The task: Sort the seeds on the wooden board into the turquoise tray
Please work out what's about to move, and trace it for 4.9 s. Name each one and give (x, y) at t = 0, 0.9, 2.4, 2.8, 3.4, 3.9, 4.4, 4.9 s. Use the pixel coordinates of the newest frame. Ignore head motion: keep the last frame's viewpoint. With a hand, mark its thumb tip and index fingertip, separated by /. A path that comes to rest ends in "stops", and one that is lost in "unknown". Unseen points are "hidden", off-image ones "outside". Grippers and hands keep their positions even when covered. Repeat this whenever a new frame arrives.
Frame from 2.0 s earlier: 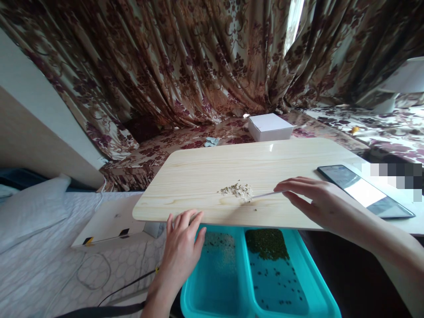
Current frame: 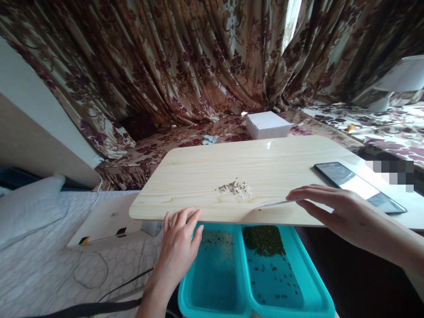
white paper card: (280, 204) (265, 204) (226, 226) (258, 187) (254, 188) (257, 195) (265, 191) (265, 187)
left hand: (197, 223)/(203, 212) (195, 223)/(202, 212) (195, 222)/(200, 212) (200, 224)/(207, 212) (200, 224)/(208, 212) (201, 212)/(204, 205) (199, 203)/(201, 196) (199, 203)/(201, 195)
right hand: (299, 198)/(284, 200) (271, 194)/(260, 186) (244, 226)/(230, 220) (274, 183)/(263, 184) (267, 186)/(257, 186) (277, 190)/(266, 192) (282, 185)/(271, 189) (282, 183)/(270, 186)

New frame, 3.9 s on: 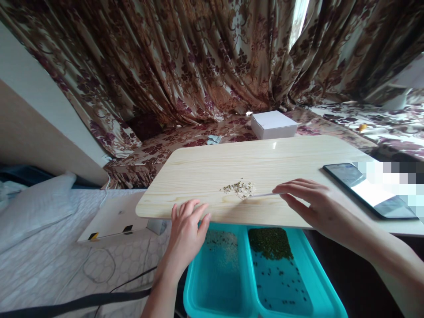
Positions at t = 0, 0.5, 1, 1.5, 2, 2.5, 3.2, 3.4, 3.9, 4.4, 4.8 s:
white paper card: (264, 196) (273, 192) (272, 189) (269, 191) (271, 194) (274, 194) (272, 196) (275, 200) (287, 206) (286, 212) (272, 198)
left hand: (206, 212)/(210, 205) (204, 203)/(206, 196) stops
right hand: (286, 192)/(273, 194) (291, 187)/(279, 191) (290, 185)/(278, 188) (287, 185)/(275, 190) (289, 189)/(277, 194) (292, 187)/(280, 191) (289, 191)/(278, 195) (290, 194)/(280, 199) (309, 201)/(294, 207) (308, 205)/(295, 210) (295, 193)/(278, 197)

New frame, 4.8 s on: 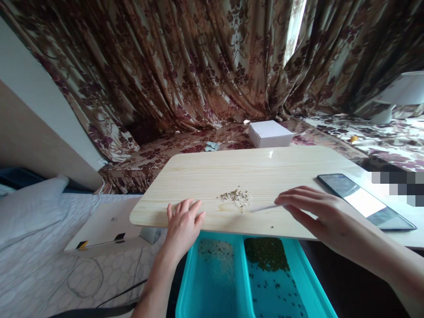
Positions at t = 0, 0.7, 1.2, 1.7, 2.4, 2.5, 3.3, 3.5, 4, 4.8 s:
white paper card: (267, 208) (261, 206) (260, 205) (267, 209) (268, 212) (271, 216) (278, 215) (288, 235) (274, 209) (234, 241)
right hand: (289, 204)/(273, 207) (275, 200)/(264, 203) (278, 198)/(267, 203) (288, 200)/(276, 206) (282, 204)/(271, 210) (287, 207)/(276, 214) (291, 207)/(282, 213) (311, 226)/(300, 232) (293, 206)/(277, 201) (247, 244)/(232, 231)

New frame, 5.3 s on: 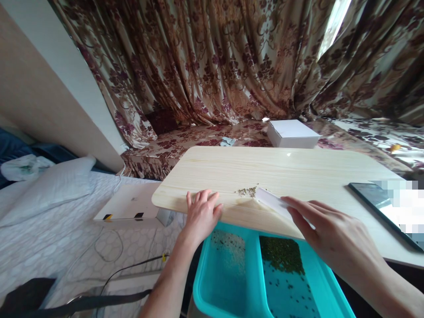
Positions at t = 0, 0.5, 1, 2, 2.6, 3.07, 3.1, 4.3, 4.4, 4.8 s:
white paper card: (276, 205) (267, 211) (265, 217) (254, 215) (295, 199) (287, 195) (288, 195) (304, 200) (299, 198) (307, 202)
left hand: (218, 203)/(219, 195) (218, 204)/(219, 195) (218, 203)/(219, 195) (218, 204)/(220, 196) (221, 213)/(226, 208) stops
right hand: (294, 207)/(281, 198) (289, 214)/(275, 204) (284, 221)/(269, 213) (270, 219)/(257, 215) (318, 205)/(302, 201) (306, 191)/(293, 192) (307, 192)/(294, 193) (330, 198)/(313, 199) (324, 195)/(307, 197) (333, 199)/(315, 201)

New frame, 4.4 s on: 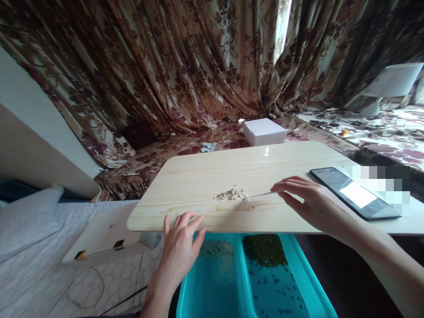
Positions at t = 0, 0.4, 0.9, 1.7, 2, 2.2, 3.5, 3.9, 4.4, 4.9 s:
white paper card: (262, 195) (268, 198) (263, 198) (268, 200) (268, 202) (269, 203) (276, 210) (275, 214) (295, 228) (291, 217)
right hand: (280, 189)/(269, 192) (286, 192)/(275, 195) (282, 191)/(271, 196) (287, 194)/(275, 198) (286, 195)/(275, 200) (285, 196)/(274, 200) (294, 203)/(284, 206) (292, 206)/(282, 210) (315, 218)/(302, 224) (311, 210)/(297, 213)

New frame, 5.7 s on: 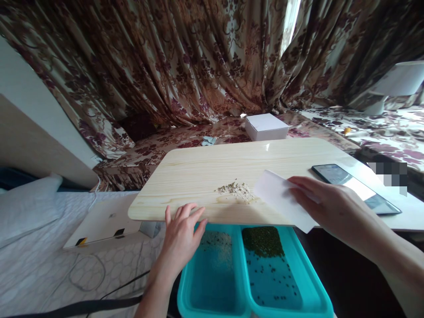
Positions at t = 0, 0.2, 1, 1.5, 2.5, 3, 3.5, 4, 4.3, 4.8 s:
white paper card: (285, 200) (289, 199) (266, 213) (244, 244) (265, 190) (263, 189) (256, 187) (260, 189) (258, 188) (268, 190)
right hand: (292, 188)/(284, 186) (298, 185)/(294, 185) (274, 198)/(269, 198) (248, 221)/(241, 222) (280, 184)/(271, 184) (278, 185)/(268, 186) (270, 181)/(262, 184) (276, 184)/(266, 189) (275, 183)/(265, 187) (286, 184)/(276, 187)

